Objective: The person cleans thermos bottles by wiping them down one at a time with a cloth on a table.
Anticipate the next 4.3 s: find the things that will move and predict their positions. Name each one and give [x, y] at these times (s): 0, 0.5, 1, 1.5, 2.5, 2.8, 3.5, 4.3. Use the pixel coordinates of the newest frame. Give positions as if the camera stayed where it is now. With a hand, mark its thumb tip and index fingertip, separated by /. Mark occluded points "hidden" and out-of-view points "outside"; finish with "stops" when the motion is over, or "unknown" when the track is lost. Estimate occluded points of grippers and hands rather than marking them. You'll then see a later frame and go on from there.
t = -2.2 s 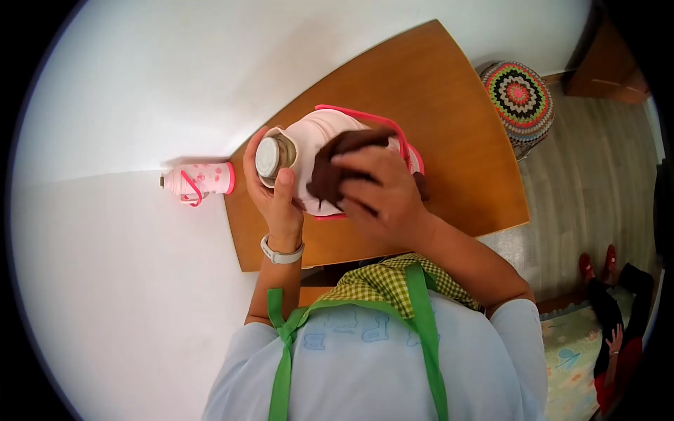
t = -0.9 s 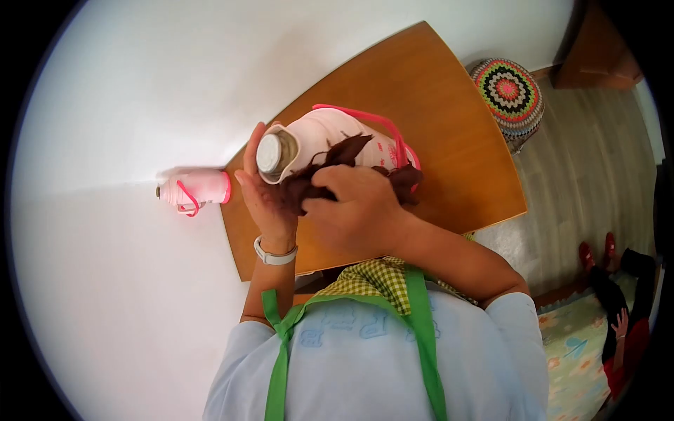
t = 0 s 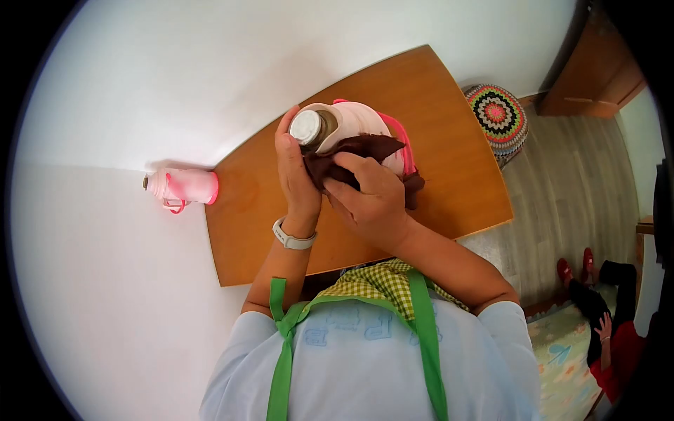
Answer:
large pink thermos with silver stopper: [350, 139] [340, 147] [355, 152] [338, 148] [342, 144] [346, 142] [350, 147] [339, 148]
dark brown cloth: [353, 160] [373, 141] [371, 129] [374, 146] [381, 154] [380, 134] [371, 116] [375, 161]
left hand: [278, 133]/[296, 104] [330, 141]/[296, 108] [339, 138]/[295, 108] [341, 137]/[298, 110] [340, 139]/[296, 111] [340, 144]/[294, 114] [343, 147]/[292, 115] [346, 135]/[301, 108]
right hand: [336, 189]/[330, 178] [364, 121]/[364, 107] [313, 95]/[319, 99] [372, 165]/[377, 151] [388, 152]/[379, 123] [381, 137]/[379, 112] [333, 101]/[331, 100] [368, 147]/[377, 144]

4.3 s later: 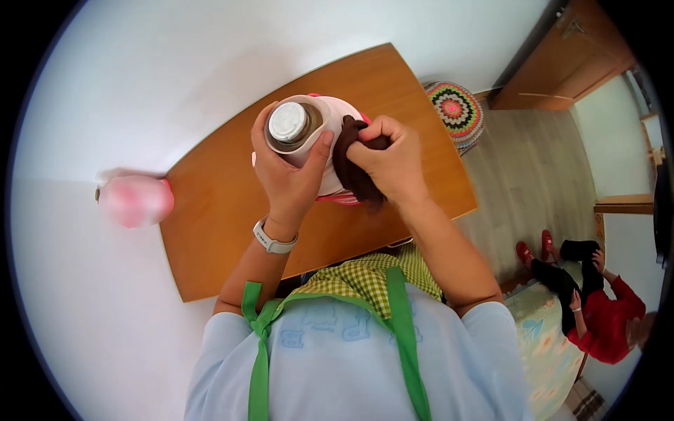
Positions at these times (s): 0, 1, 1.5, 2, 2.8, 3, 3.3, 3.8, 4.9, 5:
large pink thermos with silver stopper: [321, 145] [306, 161] [304, 164] [302, 163] [292, 159] [295, 160] [287, 158] [313, 146] [291, 165] [291, 165]
dark brown cloth: [356, 158] [361, 191] [352, 200] [326, 190] [292, 198] [334, 212] [254, 204] [298, 214] [280, 267] [263, 263]
left hand: [330, 131]/[279, 101] [286, 185]/[280, 130] [303, 187]/[280, 144] [315, 192]/[278, 152] [312, 195]/[271, 159] [317, 197]/[277, 159] [315, 197]/[280, 162] [322, 197]/[299, 165] [307, 258]/[310, 243] [284, 261]/[285, 247]
right hand: [349, 144]/[358, 141] [368, 171]/[376, 152] [358, 169]/[364, 150] [331, 183]/[326, 173] [301, 193]/[292, 177] [354, 193]/[341, 182] [262, 202]/[245, 197] [262, 175]/[263, 169] [288, 270]/[280, 258] [322, 236]/[318, 222]

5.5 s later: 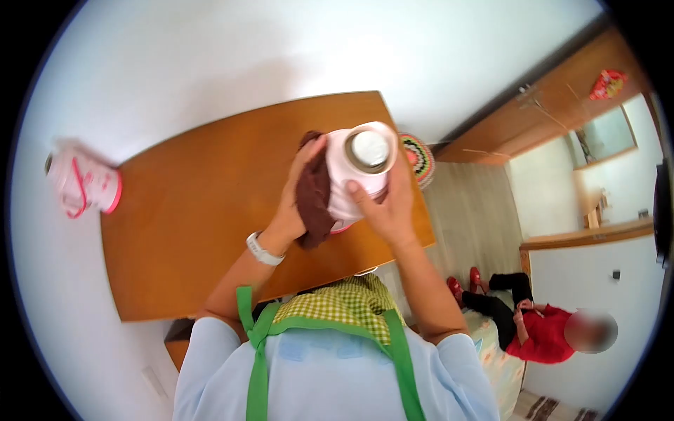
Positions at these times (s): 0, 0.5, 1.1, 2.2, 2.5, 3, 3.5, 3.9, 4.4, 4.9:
large pink thermos with silver stopper: [352, 174] [345, 176] [342, 171] [333, 176] stops
dark brown cloth: [313, 192] [312, 158] [322, 214] [301, 204] [294, 205] [260, 208] [386, 288] [473, 295] [472, 302] [425, 299]
left hand: [339, 202]/[325, 139] [337, 122]/[354, 119] [338, 203]/[326, 158] [302, 171]/[298, 144] [274, 163]/[285, 144] [269, 203]/[269, 187] [391, 289]/[398, 285] [478, 292]/[482, 285] [478, 303]/[482, 292] [433, 301]/[439, 294]
right hand: [348, 182]/[382, 136] [350, 182]/[390, 139] [347, 178]/[389, 139] [447, 215]/[470, 192] [510, 260]/[510, 255] [583, 204]/[573, 210] [482, 257]/[479, 259] [567, 369]/[574, 361] [475, 331]/[474, 322] [438, 300]/[437, 289]

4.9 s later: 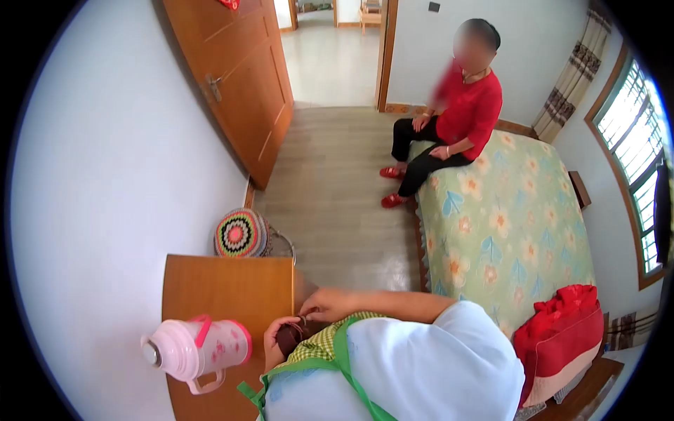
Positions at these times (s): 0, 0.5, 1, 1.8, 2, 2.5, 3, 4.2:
dark brown cloth: [295, 335] [260, 395] outside [168, 367] [172, 386] [184, 398] [195, 374] hidden
left hand: [296, 332]/[295, 320] [256, 395]/[257, 384] [187, 418]/[178, 407] [163, 365]/[149, 351] [180, 383]/[153, 373] [178, 396]/[168, 385] [190, 367]/[182, 354] unknown
right hand: [307, 318]/[299, 312] [250, 322]/[242, 316] [184, 362]/[158, 329] [166, 369]/[150, 345] [166, 371]/[150, 346] [168, 367]/[154, 342] [168, 364]/[158, 332] [171, 368]/[153, 334]

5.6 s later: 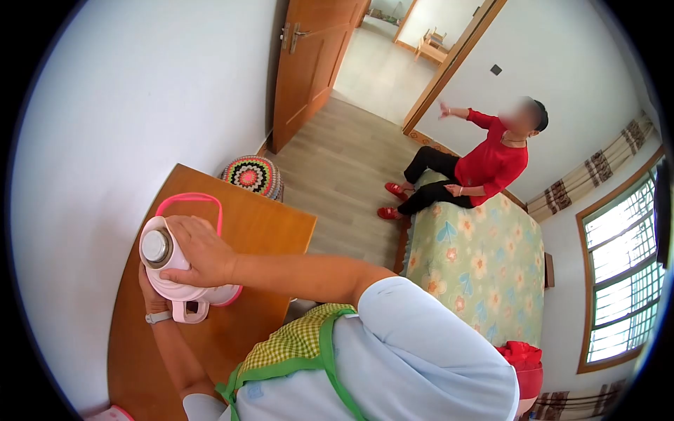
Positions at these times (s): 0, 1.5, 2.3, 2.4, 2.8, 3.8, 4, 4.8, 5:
large pink thermos with silver stopper: [187, 268] [186, 267] [191, 249] [191, 247] [186, 251] [182, 281] [182, 294] [196, 303] [200, 287]
dark brown cloth: [190, 306] [252, 320] [207, 296] [211, 301] [228, 303] [175, 234] [155, 245] [202, 241] [211, 239]
left hand: [147, 251]/[159, 237] [245, 320]/[249, 309] [173, 294]/[191, 308] [172, 293]/[192, 311] [170, 292]/[190, 310] [179, 311]/[203, 323] [168, 323]/[188, 325] [153, 316]/[161, 311] [156, 317]/[165, 311]
right hand: [167, 275]/[166, 216] [259, 317]/[254, 313] [219, 294]/[209, 286] [220, 299]/[209, 296] [234, 299]/[223, 293] [166, 243]/[160, 242] [157, 248]/[152, 251] [209, 269]/[186, 231] [212, 251]/[199, 235]

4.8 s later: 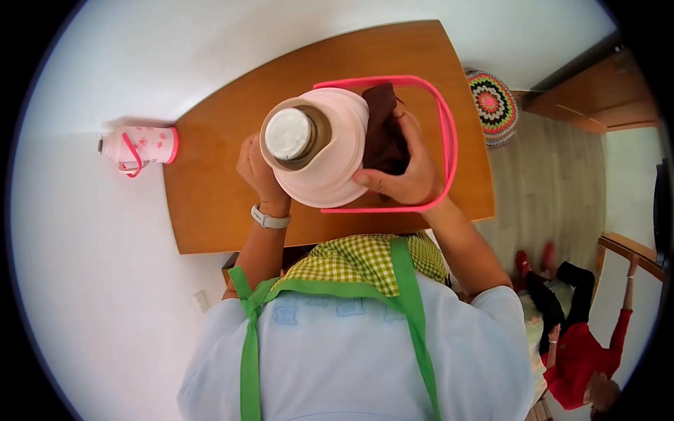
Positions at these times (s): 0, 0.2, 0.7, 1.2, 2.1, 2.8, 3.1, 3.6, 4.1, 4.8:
large pink thermos with silver stopper: [324, 147] [344, 139] [359, 133] [360, 122] [356, 125] [356, 120] [363, 118] [373, 114] [373, 119] [352, 119]
dark brown cloth: [385, 132] [399, 131] [392, 221] [405, 177] [392, 94] [373, 165] [356, 193] [295, 158] [344, 204] [374, 172]
left hand: [257, 134]/[272, 134] [261, 136]/[277, 138] [278, 140]/[285, 157] [287, 140]/[291, 160] [277, 144]/[292, 124] [278, 142]/[292, 124] [285, 139]/[297, 123] [285, 157]/[293, 129] [268, 153]/[294, 128] [339, 173]/[297, 99]
right hand: [358, 168]/[381, 99] [386, 146]/[393, 111] [386, 202]/[399, 183] [402, 126]/[407, 117] [353, 71]/[351, 63] [363, 181]/[380, 147] [348, 209]/[351, 181] [290, 188]/[289, 163] [350, 212]/[335, 190] [349, 192]/[360, 159]

